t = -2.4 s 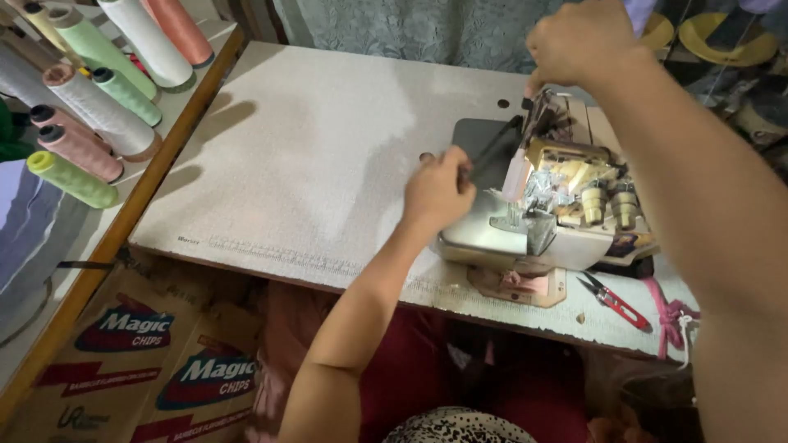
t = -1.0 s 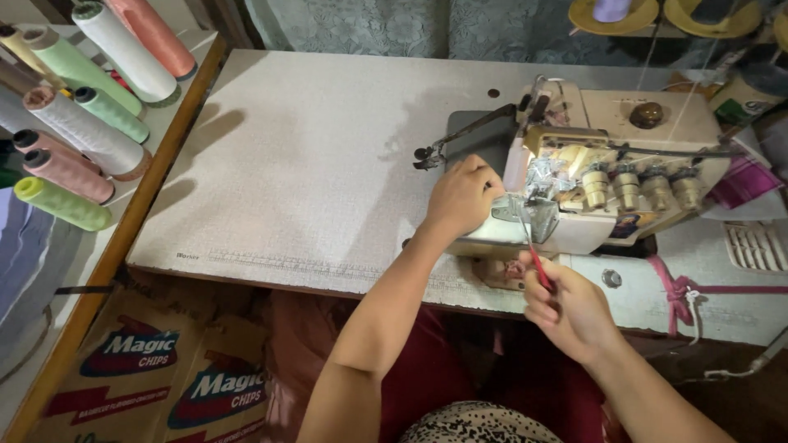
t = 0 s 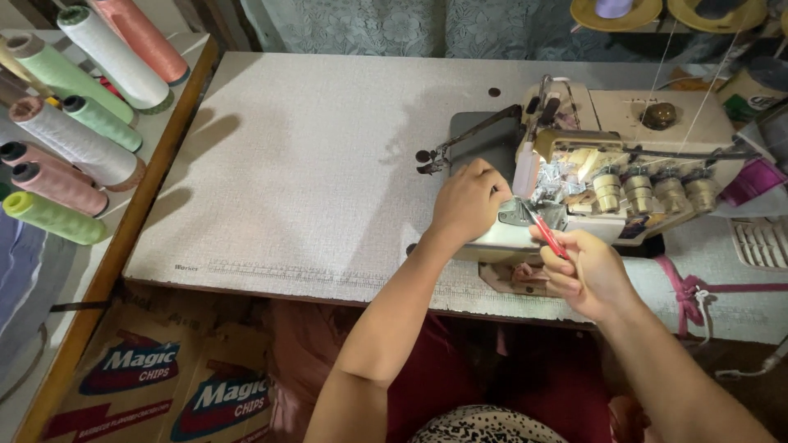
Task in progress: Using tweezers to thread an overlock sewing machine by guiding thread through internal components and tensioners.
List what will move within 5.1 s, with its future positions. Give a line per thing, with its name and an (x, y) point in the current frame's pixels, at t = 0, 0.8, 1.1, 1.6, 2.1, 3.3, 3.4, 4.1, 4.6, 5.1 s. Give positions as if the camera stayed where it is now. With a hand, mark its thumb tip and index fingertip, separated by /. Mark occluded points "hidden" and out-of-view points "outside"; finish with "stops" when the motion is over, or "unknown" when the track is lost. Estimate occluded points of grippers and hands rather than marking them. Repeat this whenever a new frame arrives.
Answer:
red-handled thread snips: (545, 231) (550, 227) (550, 226) (553, 226) (551, 230) (539, 228) (537, 227) (616, 290) (614, 288) (608, 286)
pale sewing thread strand: (516, 198) (517, 197) (518, 197) (517, 195) (514, 197) (514, 196) (511, 196) (482, 207) (476, 207) (457, 201)
left hand: (506, 193)/(498, 195) (508, 196)/(501, 198) (506, 195)/(500, 197) (506, 194)/(498, 197) (503, 194)/(497, 199) (503, 194)/(496, 199) (502, 194)/(494, 200) (417, 219)/(443, 223) (411, 215)/(422, 217) (307, 201)/(299, 222)
right hand: (561, 233)/(528, 231) (544, 217)/(542, 246) (543, 218)/(550, 244) (545, 216)/(554, 243) (550, 218)/(547, 243) (538, 217)/(546, 243) (537, 217)/(546, 245) (606, 297)/(626, 312) (603, 295)/(625, 311) (600, 295)/(617, 310)

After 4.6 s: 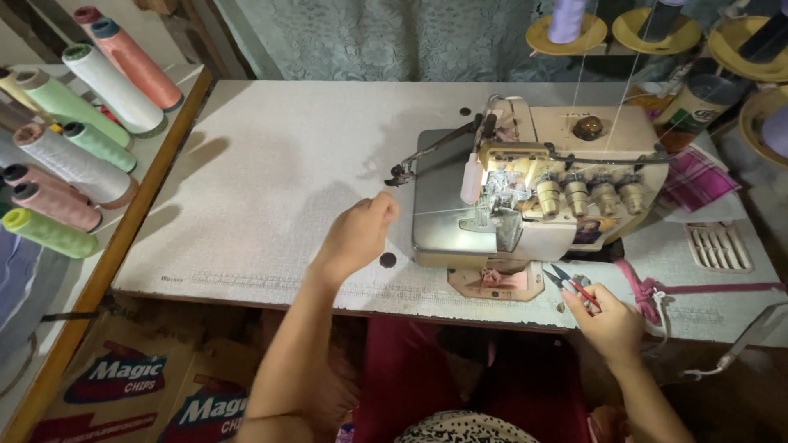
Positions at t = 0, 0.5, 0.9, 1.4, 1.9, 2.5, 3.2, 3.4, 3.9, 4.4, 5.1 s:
red-handled thread snips: (576, 288) (568, 287) (569, 289) (565, 288) (503, 283) (392, 273) (395, 282) (390, 275) (568, 293) (596, 292) (596, 292)
pale sewing thread strand: (437, 212) (425, 208) (427, 208) (429, 206) (424, 231) (413, 238) (412, 239) (414, 238) hidden hidden (446, 216)
left hand: (377, 220)/(387, 222) (285, 210)/(278, 230) (368, 217)/(361, 189) (395, 195)/(405, 185) (400, 238)/(392, 224) (395, 247)/(398, 256) (390, 248)/(392, 258) (392, 250)/(393, 259) (433, 310)/(451, 305) (516, 274)/(534, 263) (450, 262)/(445, 234)
right hand: (567, 295)/(588, 310) (563, 295)/(581, 310) (565, 294)/(582, 306) (563, 295)/(581, 307) (507, 313)/(495, 317) (422, 256)/(413, 278) (418, 260)/(413, 279) (410, 253)/(407, 273) (566, 300)/(576, 291) (547, 299)/(555, 293) (467, 298)/(489, 284)

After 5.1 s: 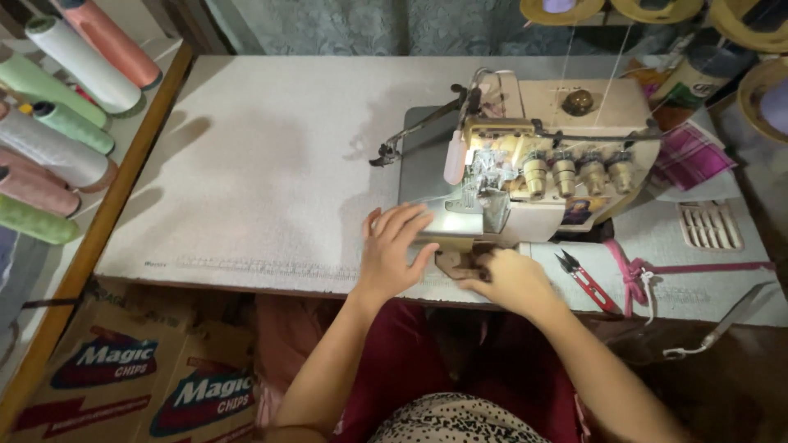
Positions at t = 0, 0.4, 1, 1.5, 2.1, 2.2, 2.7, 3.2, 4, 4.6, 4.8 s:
metal tweezers with white cord: (737, 311) (752, 293) (516, 221) (489, 191) (486, 221) (492, 225) (539, 251) (508, 278) (542, 339) (499, 309) (489, 310)
pale sewing thread strand: (431, 199) (431, 199) hidden hidden (482, 189) (484, 188) (473, 211) (478, 250) (477, 252) (483, 254) (479, 232)
left hand: (437, 244)/(431, 216) (431, 239)/(415, 201) (449, 242)/(434, 198) (449, 239)/(436, 198) (467, 195)/(458, 196) (469, 194)/(462, 193) (461, 235)/(459, 242) (482, 371)/(481, 383) (478, 293)/(459, 320) (471, 311)/(452, 332) (471, 263)/(488, 247)
right hand: (456, 280)/(478, 265) (719, 290)/(746, 308) (533, 233)/(528, 224) (502, 205)/(513, 201) (504, 230)/(508, 234) (510, 237)/(511, 239) (550, 261)/(540, 261) (484, 277)/(464, 268) (522, 337)/(510, 343) (487, 299)/(479, 303) (499, 305)/(475, 298)

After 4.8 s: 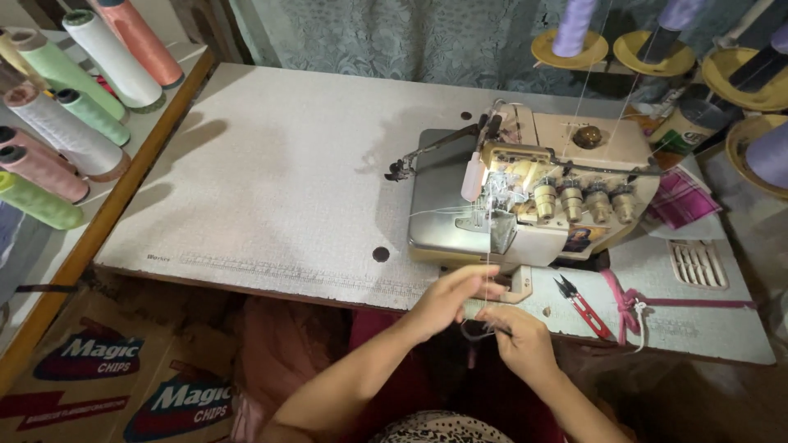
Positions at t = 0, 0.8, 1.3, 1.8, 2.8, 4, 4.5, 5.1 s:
metal tweezers with white cord: (497, 327) (605, 302) (555, 222) (556, 215) (557, 216) (534, 281) (517, 229) (500, 272)
pale sewing thread strand: (489, 252) (485, 201) (487, 205) (487, 212) (490, 236) (476, 243) (483, 224) (487, 232)
left hand: (482, 280)/(498, 267) (481, 201)/(454, 221) (476, 206)/(457, 222) (474, 228)/(463, 239) (478, 259)/(459, 278) (463, 254)/(470, 268) (467, 260)/(474, 273) (472, 228)/(478, 237)
right hand: (502, 325)/(480, 317) (580, 275)/(579, 273) (595, 223)/(553, 186) (582, 191)/(556, 191) (583, 189)/(557, 188) (519, 284)/(523, 283) (486, 223)/(480, 229) (481, 253)/(483, 259)

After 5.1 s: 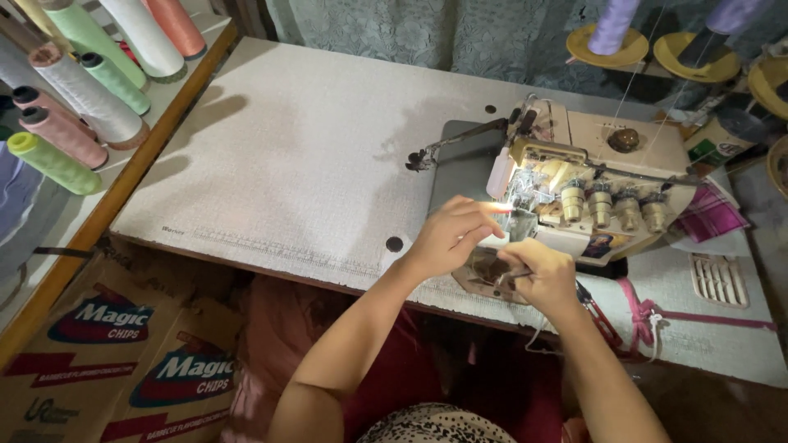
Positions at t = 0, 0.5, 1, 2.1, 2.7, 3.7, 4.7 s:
metal tweezers with white cord: (517, 273) (524, 256) (499, 244) (507, 258) (512, 265) (544, 272) (637, 168)
pale sewing thread strand: (508, 231) (505, 233) (491, 218) (500, 218) (513, 222) (502, 219) (495, 250)
left hand: (495, 227)/(501, 236) (495, 232)/(494, 248) (480, 212)/(484, 233) (495, 213)/(468, 226) (491, 211)/(471, 226) (501, 224)/(481, 218) (491, 231)/(488, 223)
right hand: (499, 252)/(501, 258) (510, 235)/(515, 241) (500, 225)/(493, 226) (502, 232)/(499, 237) (501, 243)/(495, 246) (552, 229)/(548, 237) (646, 145)/(639, 150)

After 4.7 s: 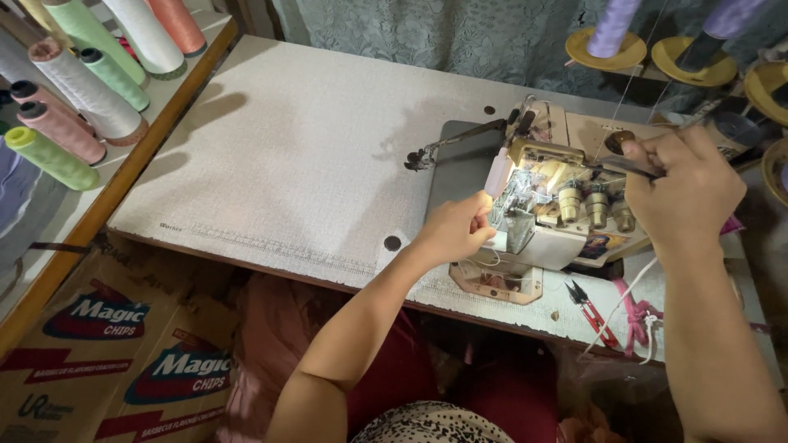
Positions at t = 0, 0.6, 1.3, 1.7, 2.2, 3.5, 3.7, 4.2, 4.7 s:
metal tweezers with white cord: (634, 170) (653, 173) (638, 177) (634, 177) (659, 178) (726, 137) (747, 136) (684, 148) (695, 143)
pale sewing thread strand: (492, 250) (495, 250) (494, 222) (492, 222) (490, 218) (489, 213) (490, 209) stops
left hand: (489, 231)/(486, 223) (491, 233)/(488, 222) (495, 240)/(476, 225) (491, 241)/(475, 225) (482, 239)/(473, 221) (476, 224)/(474, 214) (481, 223)/(475, 212) (488, 227)/(474, 215) (496, 229)/(484, 204)
right hand: (644, 147)/(637, 152) (660, 147)/(661, 153) (642, 147)/(643, 159) (632, 154)/(639, 162) (661, 144)/(669, 164) (675, 132)/(685, 136) (709, 113)/(713, 124) (656, 128)/(659, 146) (669, 122)/(679, 135)

